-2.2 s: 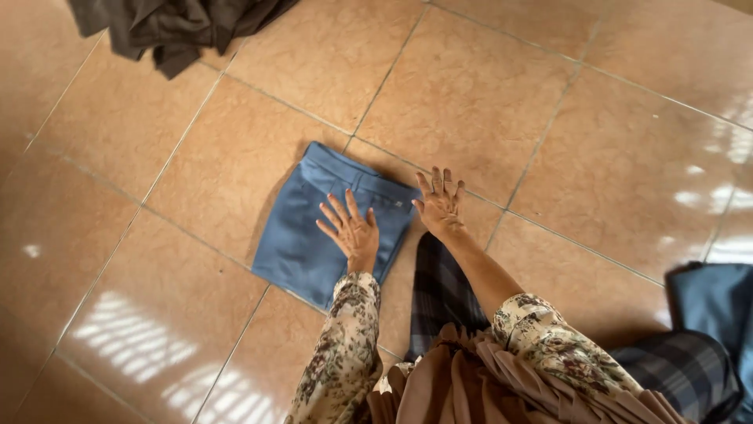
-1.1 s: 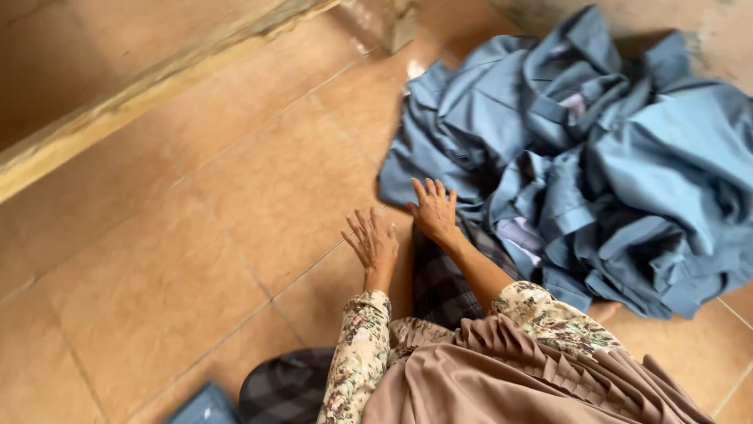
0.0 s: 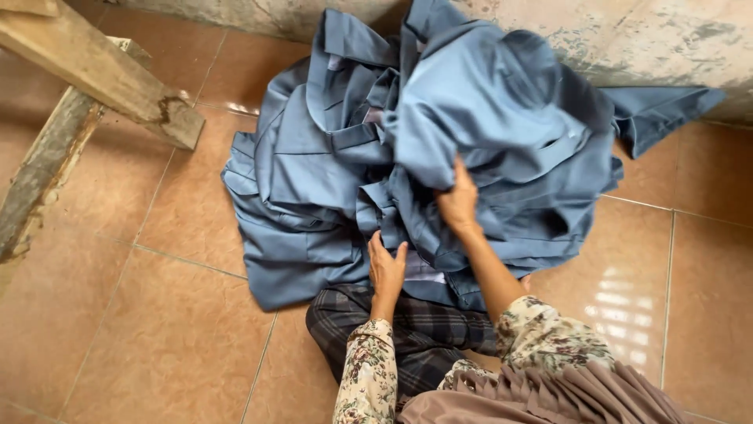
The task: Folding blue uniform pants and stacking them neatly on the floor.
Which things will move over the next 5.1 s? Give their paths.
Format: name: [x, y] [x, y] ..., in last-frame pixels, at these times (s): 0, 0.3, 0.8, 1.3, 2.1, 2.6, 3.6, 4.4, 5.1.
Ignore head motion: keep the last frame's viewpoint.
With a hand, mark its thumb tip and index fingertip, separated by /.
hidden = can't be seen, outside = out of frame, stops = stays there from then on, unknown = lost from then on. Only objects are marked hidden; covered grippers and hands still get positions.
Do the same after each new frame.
blue uniform pants: [482, 112] [378, 154] [334, 176] [353, 172] [286, 212] [291, 245] [274, 310] [251, 381] [261, 405]
left hand: [405, 247]/[381, 232] [353, 259]/[351, 247] [316, 256]/[292, 246] [424, 227]/[433, 212] [263, 312]/[250, 310] [251, 387]/[265, 378] outside outside outside
right hand: [437, 188]/[452, 155] [349, 227]/[354, 197] [344, 226]/[325, 216] [445, 136]/[452, 118] [306, 158]/[309, 145] [239, 376]/[226, 370] [311, 408]/[273, 399] outside outside

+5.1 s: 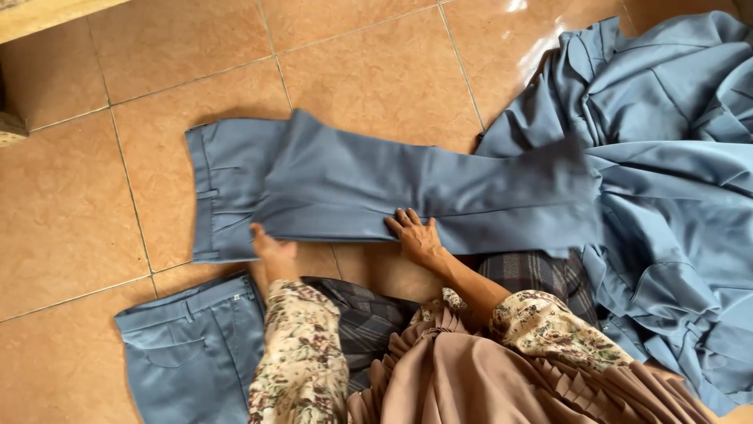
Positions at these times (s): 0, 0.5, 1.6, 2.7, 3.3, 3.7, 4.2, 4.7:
blue uniform pants: [394, 191] [334, 206] [341, 185] [336, 192] [319, 202] [299, 203] [306, 193] [300, 203]
left hand: [247, 231]/[264, 234] [246, 240]/[230, 254] [356, 228]/[359, 222] [377, 253]/[365, 217] [458, 265]/[452, 231] [409, 244]/[407, 237] [331, 220]/[313, 207] [349, 250]/[326, 220]
right hand: [409, 245]/[387, 217] [399, 236]/[391, 215] [506, 174]/[516, 170] [517, 169]/[528, 148] [445, 152]/[454, 107] [402, 183]/[402, 165] [444, 209]/[449, 197] [446, 197]/[447, 181]

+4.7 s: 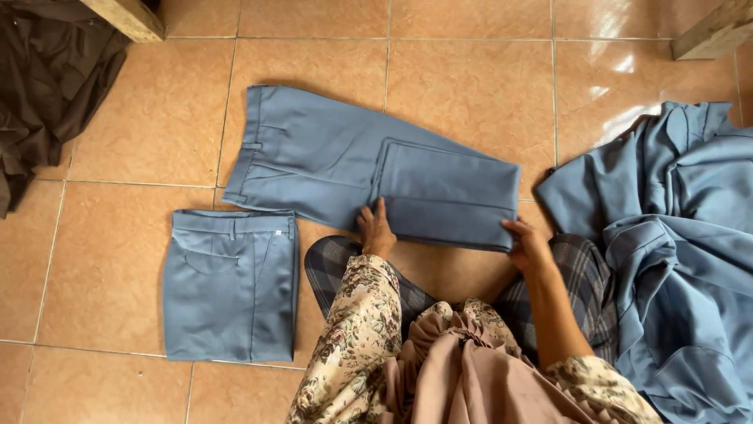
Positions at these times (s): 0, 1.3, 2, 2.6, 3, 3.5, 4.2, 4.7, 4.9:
blue uniform pants: [376, 174] [440, 187] [441, 187] [423, 192] [393, 170] [442, 181] [429, 220] [297, 221] [199, 261]
left hand: [390, 236]/[380, 200] [413, 246]/[418, 243] [378, 221]/[356, 210] [387, 224]/[383, 224] [433, 191]/[423, 163] [436, 241]/[423, 256] [418, 257]/[397, 247] [226, 300]/[216, 290] [174, 357]/[157, 351]
right hand: [506, 223]/[511, 209] [474, 255]/[461, 223] [445, 267]/[453, 229] [459, 262]/[450, 223] [435, 235]/[431, 226] [467, 236]/[466, 240] [491, 188]/[496, 193] [328, 149]/[331, 134] [231, 187]/[242, 172]

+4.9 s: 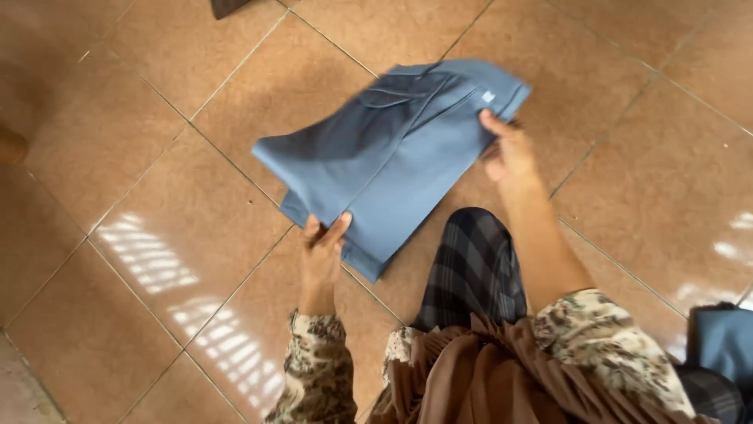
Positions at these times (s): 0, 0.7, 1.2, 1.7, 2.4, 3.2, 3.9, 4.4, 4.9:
blue uniform pants: [388, 159] [355, 188] outside stops
left hand: [347, 223]/[334, 210] [346, 263]/[327, 257] [377, 197]/[356, 179] [472, 176]/[460, 149] [601, 214]/[598, 186] [735, 355]/[752, 330] outside [676, 279]/[680, 275] outside
right hand: [480, 115]/[490, 106] [433, 188]/[453, 183] [418, 184]/[429, 153] [491, 184]/[518, 159] [613, 225]/[656, 212] outside outside [739, 357]/[750, 335] outside

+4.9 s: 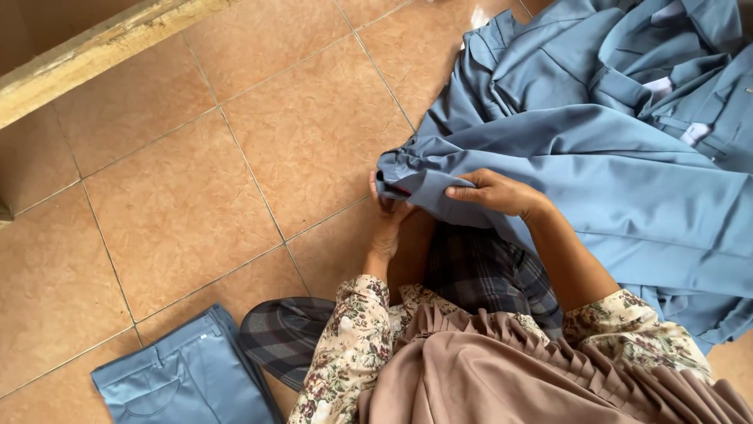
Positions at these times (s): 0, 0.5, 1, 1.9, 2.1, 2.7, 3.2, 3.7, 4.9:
blue uniform pants: [576, 188] [580, 166] [552, 193] [526, 205] [519, 207] [503, 215] [411, 220] [393, 228] [283, 269]
left hand: [419, 200]/[376, 174] [397, 153]/[386, 159] [360, 185]/[351, 196] [334, 190]/[324, 200] [329, 209]/[319, 216] [324, 208]/[328, 228] [207, 267]/[217, 280] [255, 290]/[261, 304] [203, 313]/[192, 342]
right hand: [451, 189]/[453, 199] [478, 82]/[491, 86] [427, 133]/[433, 133] [367, 212]/[364, 200] [377, 232]/[377, 213] [393, 236]/[382, 227] [405, 250]/[387, 235] [395, 245]/[384, 237] [382, 286]/[369, 251]

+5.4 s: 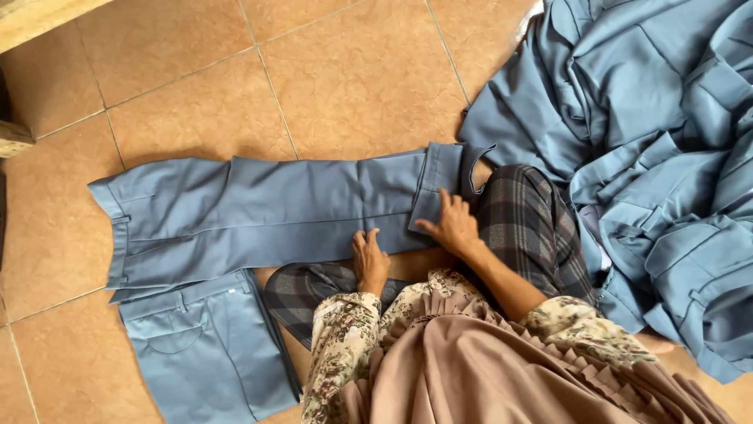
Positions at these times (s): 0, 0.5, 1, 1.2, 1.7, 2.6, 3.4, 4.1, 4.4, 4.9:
blue uniform pants: [294, 214] [290, 209] [298, 193] [297, 203] [276, 213] [308, 206] [304, 184] [315, 205] [306, 209] [328, 198]
left hand: [386, 253]/[378, 231] [364, 243]/[362, 231] [356, 212]/[356, 205] [362, 232]/[358, 218] [355, 235]/[358, 242] [324, 226]/[327, 236] [262, 222]/[262, 220] [323, 241]/[329, 257] [345, 237]/[330, 225] [376, 240]/[364, 209]
right hand: [419, 223]/[439, 190] [430, 185]/[422, 178] [476, 174]/[483, 168] [462, 169]/[474, 169] [412, 180]/[411, 143] [499, 158]/[499, 139] [511, 80]/[513, 47] [510, 158]/[519, 147] [478, 155]/[497, 149] [502, 122]/[501, 111]

